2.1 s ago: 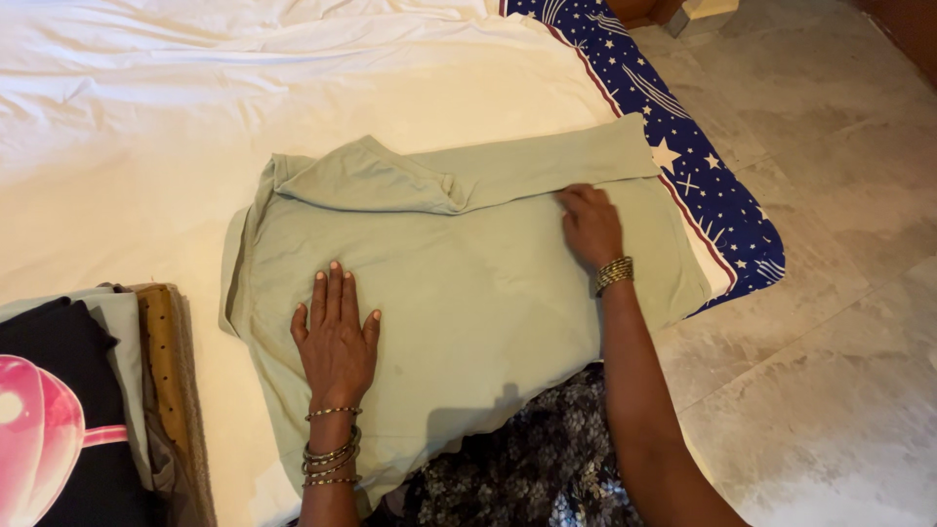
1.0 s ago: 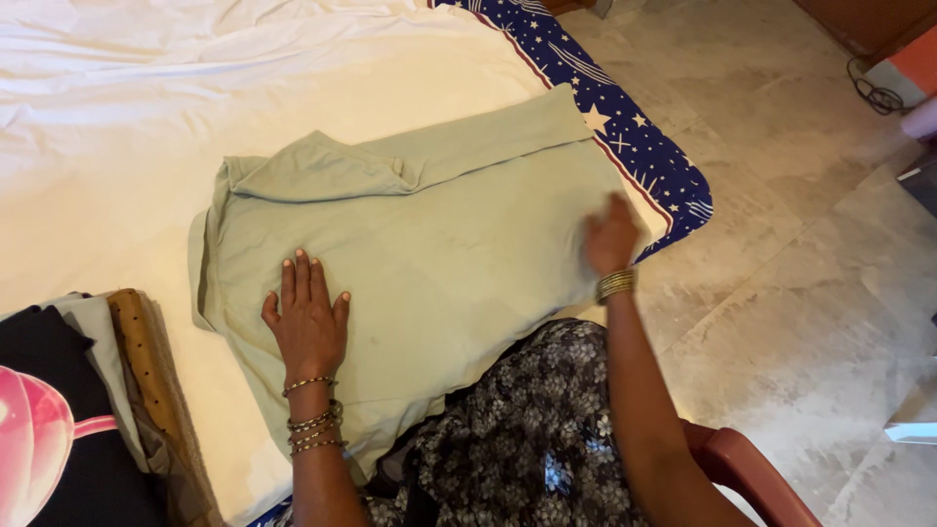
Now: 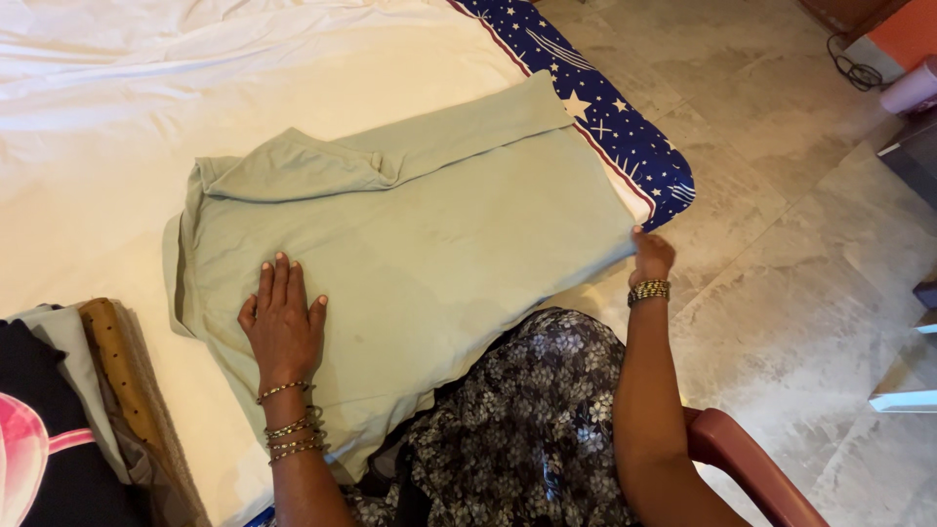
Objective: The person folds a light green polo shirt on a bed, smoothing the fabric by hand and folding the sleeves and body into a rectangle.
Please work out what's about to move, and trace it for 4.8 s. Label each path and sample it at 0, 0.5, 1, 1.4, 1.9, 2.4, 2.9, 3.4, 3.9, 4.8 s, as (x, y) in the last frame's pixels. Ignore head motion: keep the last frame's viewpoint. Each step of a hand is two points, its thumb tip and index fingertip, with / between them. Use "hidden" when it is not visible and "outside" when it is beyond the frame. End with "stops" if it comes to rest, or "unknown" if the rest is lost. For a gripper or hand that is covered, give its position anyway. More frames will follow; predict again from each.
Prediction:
light green polo shirt: (389, 268) (392, 270) (406, 253) stops
left hand: (322, 298)/(293, 263) (315, 301)/(284, 266) (313, 298)/(278, 263) (408, 283)/(360, 244) (365, 277)/(316, 240) (374, 240)/(330, 210) (329, 231)/(275, 205) (414, 250)/(381, 210) (323, 257)/(293, 223) (355, 260)/(324, 223)
right hand: (634, 221)/(636, 231) (599, 207)/(615, 192) (397, 290)/(388, 238) (397, 252)/(404, 204) (454, 202)/(477, 164) (458, 194)/(487, 158) (494, 176)/(524, 143) (421, 220)/(424, 179) (516, 169)/(533, 141) (495, 169)/(524, 139)

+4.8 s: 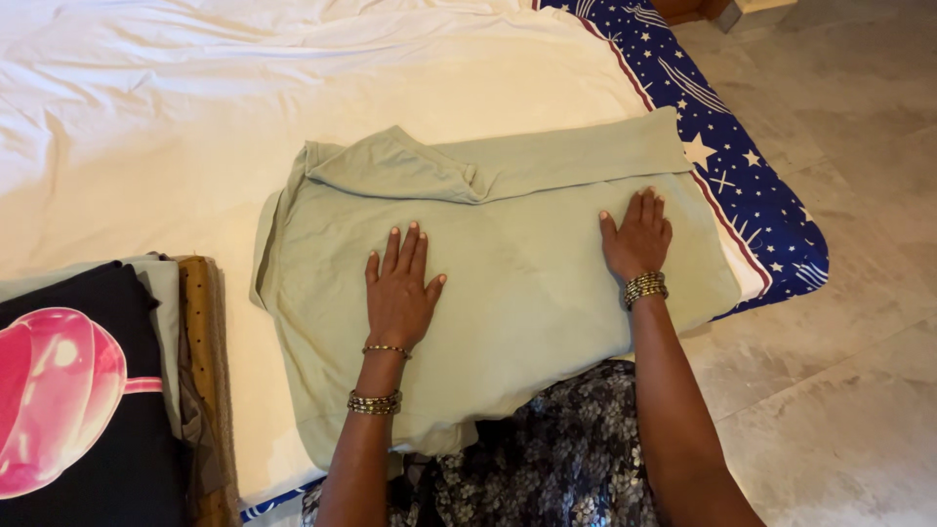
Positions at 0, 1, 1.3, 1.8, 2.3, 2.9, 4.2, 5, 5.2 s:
light green polo shirt: (480, 275) (480, 275) (480, 275) (480, 275) (480, 275) (480, 275) (480, 275) (507, 270) (502, 275)
left hand: (441, 277)/(421, 235) (486, 285)/(463, 232) (397, 253)/(366, 213) (468, 283)/(440, 234) (388, 260)/(364, 224) (479, 300)/(452, 247) (388, 375)/(339, 354) (391, 446)/(330, 472) (394, 454)/(355, 462)
right hand: (598, 214)/(637, 188) (513, 233)/(543, 193) (502, 236)/(527, 196) (499, 242)/(523, 202) (500, 241)/(524, 201) (480, 278)/(477, 238) (730, 318)/(761, 331) (759, 348)/(706, 327) (733, 356)/(702, 347)

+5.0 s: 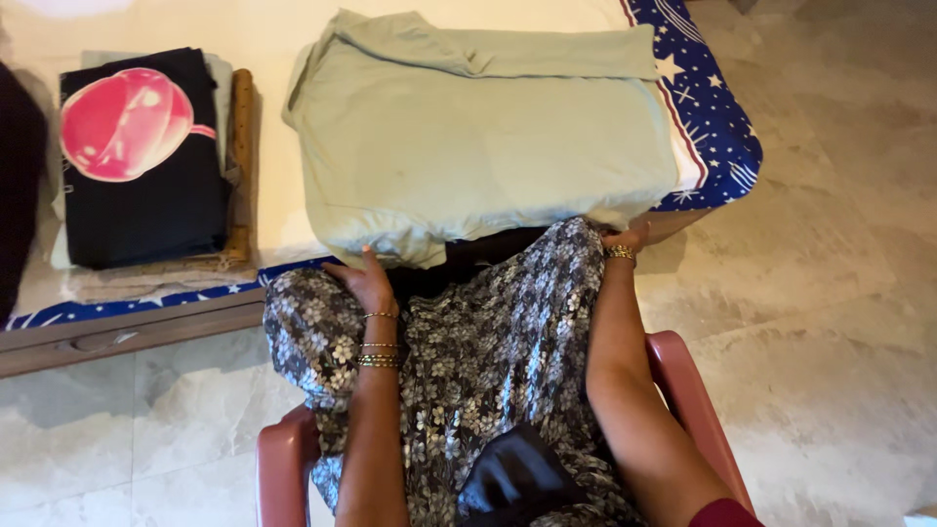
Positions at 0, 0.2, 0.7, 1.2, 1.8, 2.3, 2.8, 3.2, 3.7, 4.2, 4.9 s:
light green polo shirt: (477, 141) (475, 150) (475, 143) (468, 123) (478, 100) (462, 112) (471, 114) (464, 123) (471, 130) (462, 127) (460, 111)
left hand: (366, 245)/(318, 261) (368, 261)/(339, 272) (366, 269)/(369, 265) (313, 179)/(321, 175) (320, 156)/(293, 138) (314, 188)/(295, 180) (307, 192)/(297, 180) (288, 223)/(276, 213) (304, 233)/(293, 222) (362, 140)/(356, 105) (342, 86)/(330, 75)
right hand: (656, 195)/(625, 190) (640, 209)/(622, 209) (675, 218)/(686, 219) (697, 148)/(704, 137) (675, 163)/(691, 166) (648, 157)/(671, 168) (655, 164)/(676, 157) (674, 169)/(701, 161) (671, 171)/(688, 160) (607, 141)/(595, 123) (632, 114)/(636, 97)

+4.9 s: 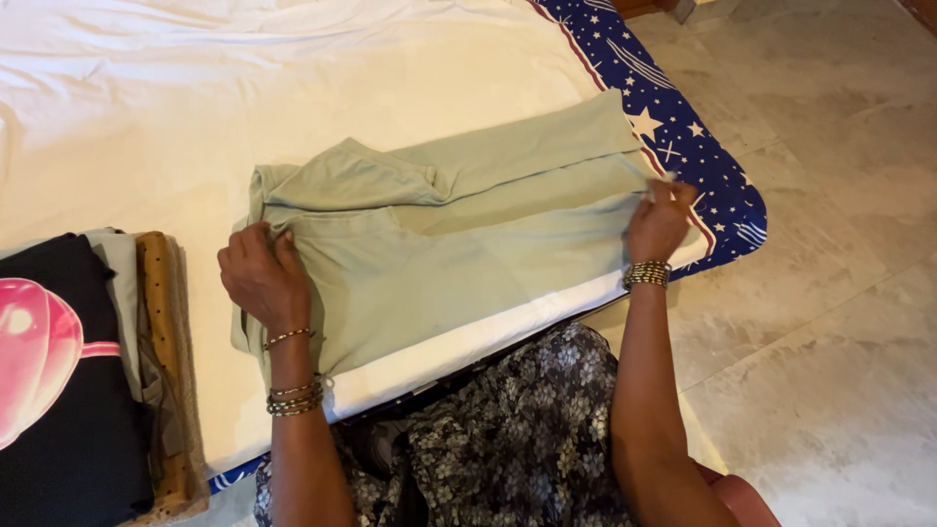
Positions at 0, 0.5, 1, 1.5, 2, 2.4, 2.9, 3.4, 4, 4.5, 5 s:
light green polo shirt: (445, 234) (467, 243) (458, 237) (469, 240) (466, 242) (458, 239) stops
left hand: (287, 236)/(269, 227) (432, 305)/(411, 259) (416, 296)/(397, 254) (413, 296)/(385, 250) (412, 293)/(382, 249) (417, 295)/(381, 251) (422, 307)/(391, 262) (420, 305)/(389, 259) (204, 296)/(249, 236) (168, 303)/(181, 298) (326, 307)/(295, 258)
right hand: (646, 198)/(650, 180) (472, 304)/(473, 249) (613, 205)/(633, 184) (650, 206)/(653, 190) (652, 186)/(659, 190) (569, 211)/(595, 180) (625, 216)/(662, 198) (641, 181)/(685, 169) (445, 277)/(454, 226) (451, 261)/(473, 211) (436, 280)/(446, 228)

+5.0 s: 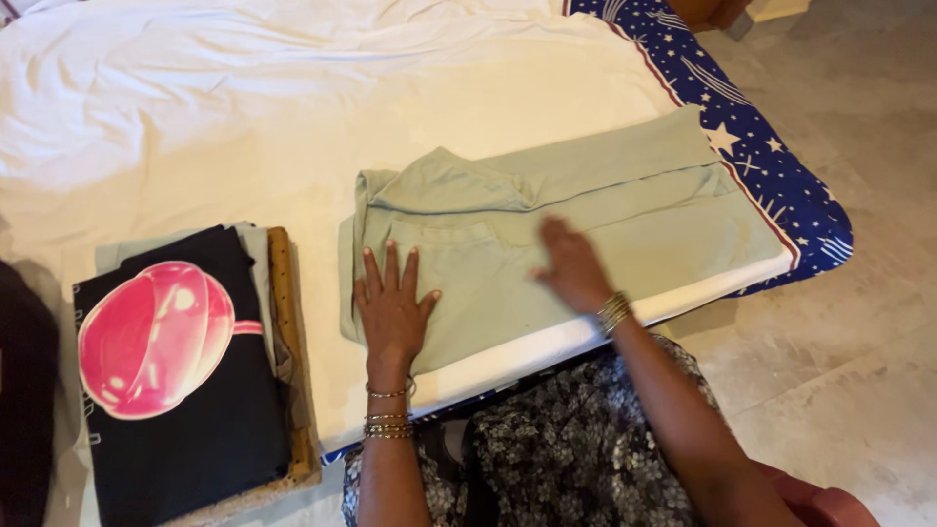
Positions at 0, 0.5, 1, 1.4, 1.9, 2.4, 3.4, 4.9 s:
light green polo shirt: (545, 237) (545, 237) (558, 235) (554, 233) (564, 247) (571, 250) (561, 240) (562, 232)
left hand: (441, 295)/(416, 249) (466, 271)/(446, 232) (467, 266)/(452, 224) (430, 248)/(385, 225) (450, 251)/(443, 227) (450, 256)/(441, 234) (454, 283)/(469, 259) (392, 250)/(410, 219)
right hand: (533, 276)/(543, 228) (511, 187)/(516, 162) (457, 159)/(463, 157) (455, 275)/(450, 258) (651, 191)/(644, 167) (736, 162)/(737, 148) (673, 177)/(677, 151) (530, 267)/(514, 265)

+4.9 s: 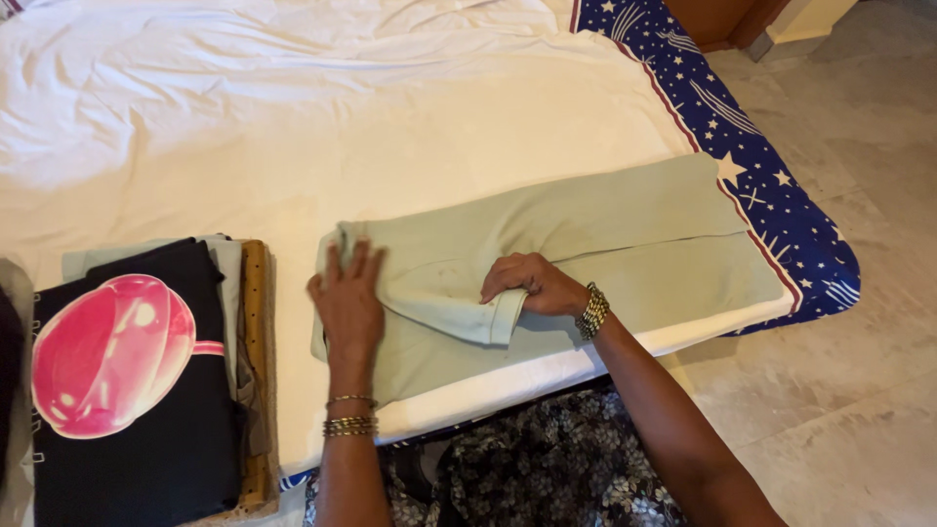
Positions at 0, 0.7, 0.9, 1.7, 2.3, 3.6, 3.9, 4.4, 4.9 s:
left hand: (364, 280)/(384, 249) (453, 296)/(438, 264) (420, 262)/(417, 262) (401, 256)/(400, 264) (460, 283)/(429, 237) (453, 291)/(457, 269) (456, 301)/(459, 277) (479, 309)/(468, 263) (475, 313)/(464, 265)
right hand: (503, 305)/(485, 302) (487, 243)/(495, 233) (507, 269)/(515, 224) (508, 224)/(517, 221) (483, 245)/(501, 195) (761, 221)/(768, 210) (776, 224)/(783, 214) (613, 199)/(642, 169) (672, 187)/(708, 170)

